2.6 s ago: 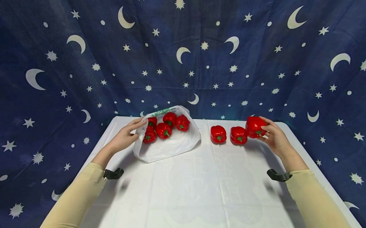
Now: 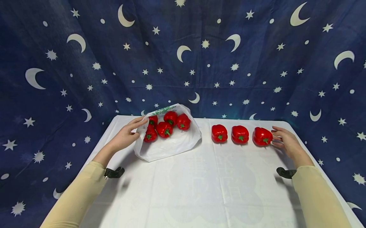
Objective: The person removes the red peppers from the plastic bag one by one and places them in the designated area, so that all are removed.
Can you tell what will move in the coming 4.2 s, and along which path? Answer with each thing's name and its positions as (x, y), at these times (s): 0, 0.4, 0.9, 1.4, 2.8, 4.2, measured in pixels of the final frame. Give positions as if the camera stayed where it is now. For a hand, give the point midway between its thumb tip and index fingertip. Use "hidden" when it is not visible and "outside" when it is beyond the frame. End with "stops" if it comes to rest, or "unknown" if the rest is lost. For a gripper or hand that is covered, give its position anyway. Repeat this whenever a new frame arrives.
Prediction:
right hand: (274, 129) (277, 125) (265, 116) (238, 121) (185, 134) (166, 128)

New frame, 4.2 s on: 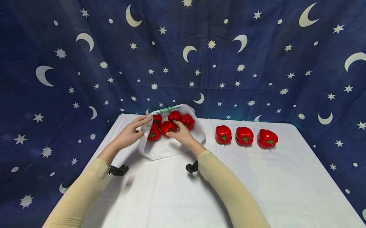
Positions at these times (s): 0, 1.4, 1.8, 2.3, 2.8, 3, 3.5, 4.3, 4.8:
red bell pepper: (168, 129) (169, 134) (171, 138) (171, 138) (172, 139) (172, 139) (172, 139) (183, 139) (206, 139)
right hand: (171, 127) (171, 131) (173, 136) (173, 129) (171, 132) (171, 134) (172, 134) (183, 134) (208, 135)

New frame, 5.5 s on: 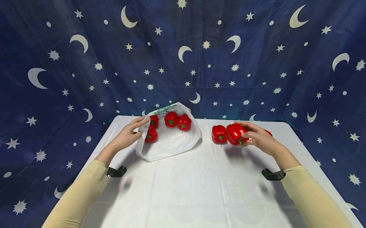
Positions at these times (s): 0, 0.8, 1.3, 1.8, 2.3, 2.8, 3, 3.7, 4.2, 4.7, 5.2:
red bell pepper: (237, 134) (273, 129) (284, 129) (286, 137) stops
right hand: (240, 129) (278, 123) (287, 123) (292, 131) (291, 132) (292, 133) (293, 133) (297, 122) (283, 113) (255, 113) (227, 121)

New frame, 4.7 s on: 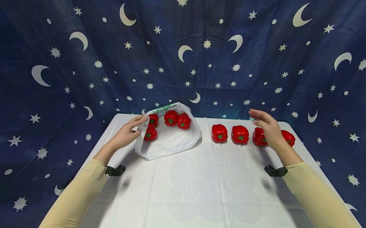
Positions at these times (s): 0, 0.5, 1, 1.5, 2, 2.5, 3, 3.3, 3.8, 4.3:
right hand: (255, 114) (226, 122) (198, 133) (177, 134) (164, 128) (157, 127) (155, 125) (152, 125) (150, 126) (149, 126)

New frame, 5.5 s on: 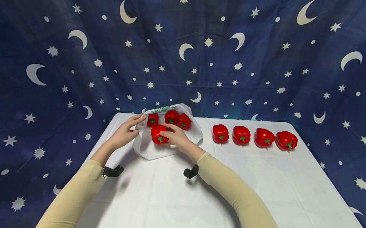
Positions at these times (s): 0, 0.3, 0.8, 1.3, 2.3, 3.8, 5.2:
red bell pepper: (160, 134) (169, 137) (192, 141) (210, 146) (224, 157) stops
right hand: (162, 129) (172, 132) (196, 137) (216, 142) (229, 152) (239, 149) (208, 131)

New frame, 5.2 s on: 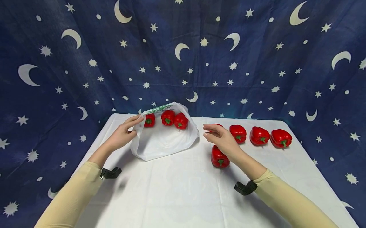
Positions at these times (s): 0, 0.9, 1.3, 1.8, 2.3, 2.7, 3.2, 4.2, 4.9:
red bell pepper: (181, 121) (181, 121) (181, 121) (181, 121) (181, 121) (181, 120) (180, 124) (177, 130) (177, 130)
left hand: (140, 125) (142, 120) (143, 113) (145, 113) (145, 114) stops
right hand: (205, 130) (179, 125) (180, 124) (184, 119) (185, 116) (185, 116) (183, 119) (179, 124) (178, 125)

